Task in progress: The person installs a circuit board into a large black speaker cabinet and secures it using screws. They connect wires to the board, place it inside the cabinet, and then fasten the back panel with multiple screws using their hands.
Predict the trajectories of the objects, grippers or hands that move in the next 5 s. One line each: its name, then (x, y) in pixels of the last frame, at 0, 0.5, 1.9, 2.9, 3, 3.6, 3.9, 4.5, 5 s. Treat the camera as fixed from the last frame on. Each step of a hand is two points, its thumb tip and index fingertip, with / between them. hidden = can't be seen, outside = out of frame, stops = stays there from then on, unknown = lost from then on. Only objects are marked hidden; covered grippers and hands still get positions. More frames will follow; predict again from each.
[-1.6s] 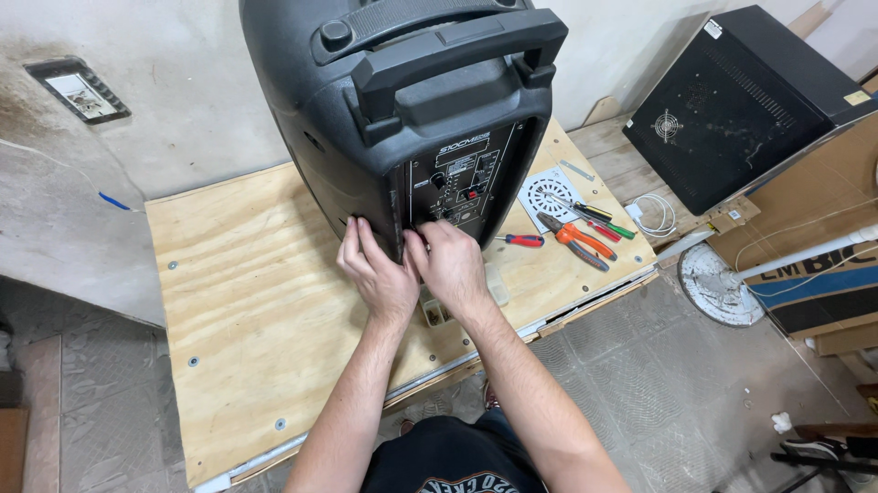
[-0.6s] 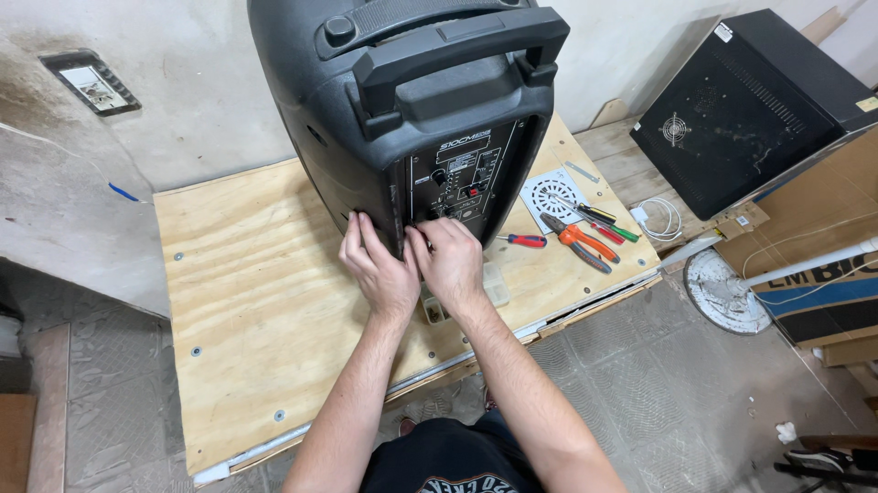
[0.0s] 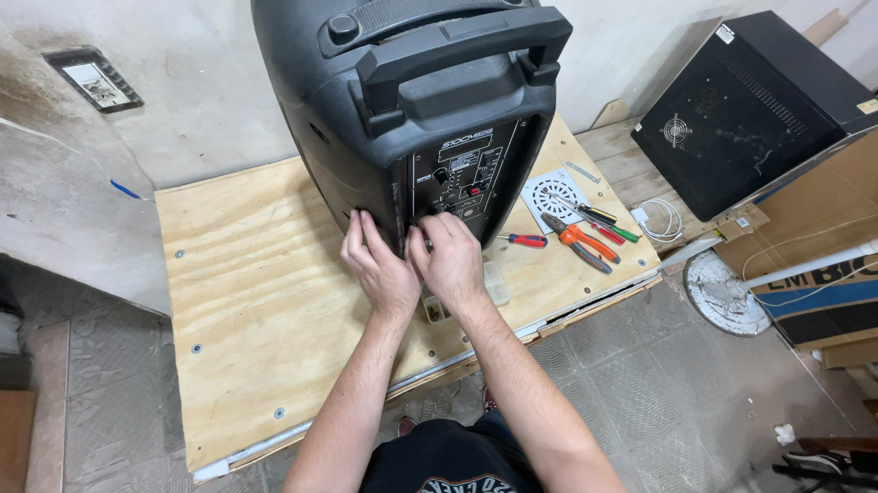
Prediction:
left hand: (407, 226)/(365, 214) (406, 224)/(363, 213) (413, 228)/(363, 216) (412, 228)/(364, 215) (414, 227)/(364, 214) (414, 228)/(365, 214) (417, 232)/(366, 216) (447, 313)/(447, 315) (447, 310)/(450, 318)
right hand: (414, 226)/(418, 228) (412, 225)/(418, 232) (493, 196)/(495, 198) (490, 202)/(502, 192) (494, 198)/(498, 194) (493, 196)/(497, 196) (485, 206)/(495, 207) (482, 282)/(476, 287) (483, 293)/(478, 299)

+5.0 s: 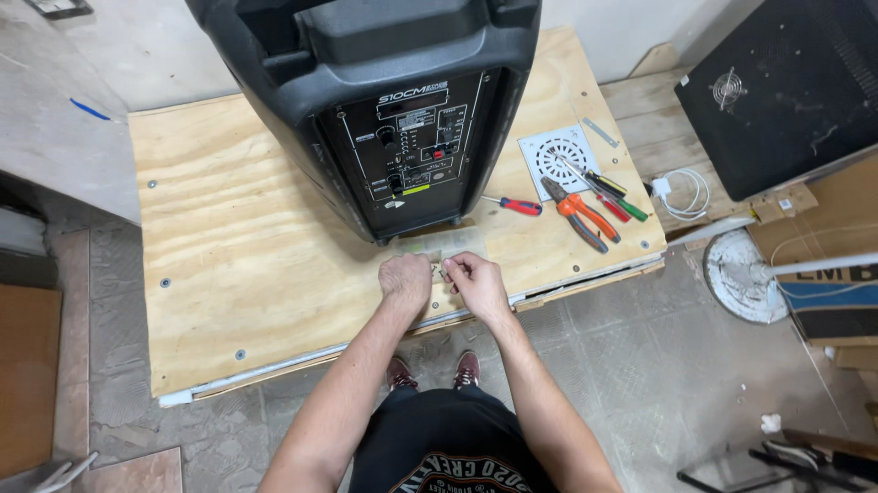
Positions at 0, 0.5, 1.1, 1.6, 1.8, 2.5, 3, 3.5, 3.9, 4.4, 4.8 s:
small metal screw: hidden hidden hidden hidden hidden hidden (447, 213) (472, 169) (469, 136) (464, 131) (462, 125)
left hand: (416, 272)/(419, 281) (415, 270)/(420, 277) (414, 273)/(416, 279) (414, 272)/(416, 278) (415, 273)/(416, 282) (420, 258)/(424, 250) (444, 217)/(447, 210) (452, 192)/(449, 175) (448, 186)/(441, 154) (446, 179)/(442, 156) (446, 176)/(446, 162)
right hand: (448, 262)/(443, 268) (451, 266)/(447, 269) (456, 262)/(450, 267) (446, 257)/(440, 262) (447, 253)/(442, 259) (431, 258)/(420, 244) (450, 217)/(448, 207) (478, 176)/(479, 158) (475, 133)/(480, 129) (468, 124)/(475, 127) (468, 118)/(480, 131)

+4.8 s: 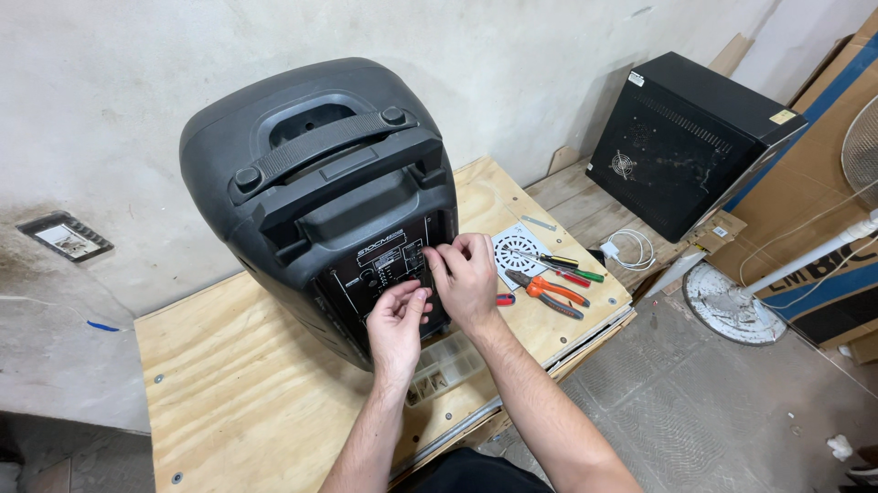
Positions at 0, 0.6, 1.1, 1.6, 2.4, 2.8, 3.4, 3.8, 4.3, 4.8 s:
small metal screw: hidden hidden hidden hidden (388, 321) (376, 335) (352, 300) (345, 296) stops
left hand: (423, 291)/(420, 280) (418, 291)/(415, 282) (416, 295)/(414, 287) (406, 299)/(408, 294) (383, 329)/(384, 320) (375, 339)/(373, 330) (348, 339)/(347, 330) (350, 338)/(348, 329) (344, 339)/(345, 331) (329, 355)/(328, 345)
right hand: (427, 245)/(438, 252) (424, 248)/(440, 250) (428, 250)/(437, 248) (432, 253)/(436, 248) (423, 269)/(430, 269) (378, 347)/(370, 334) (356, 300)/(353, 296) (348, 298)/(349, 297) (347, 292)/(351, 302) (344, 292)/(347, 300)

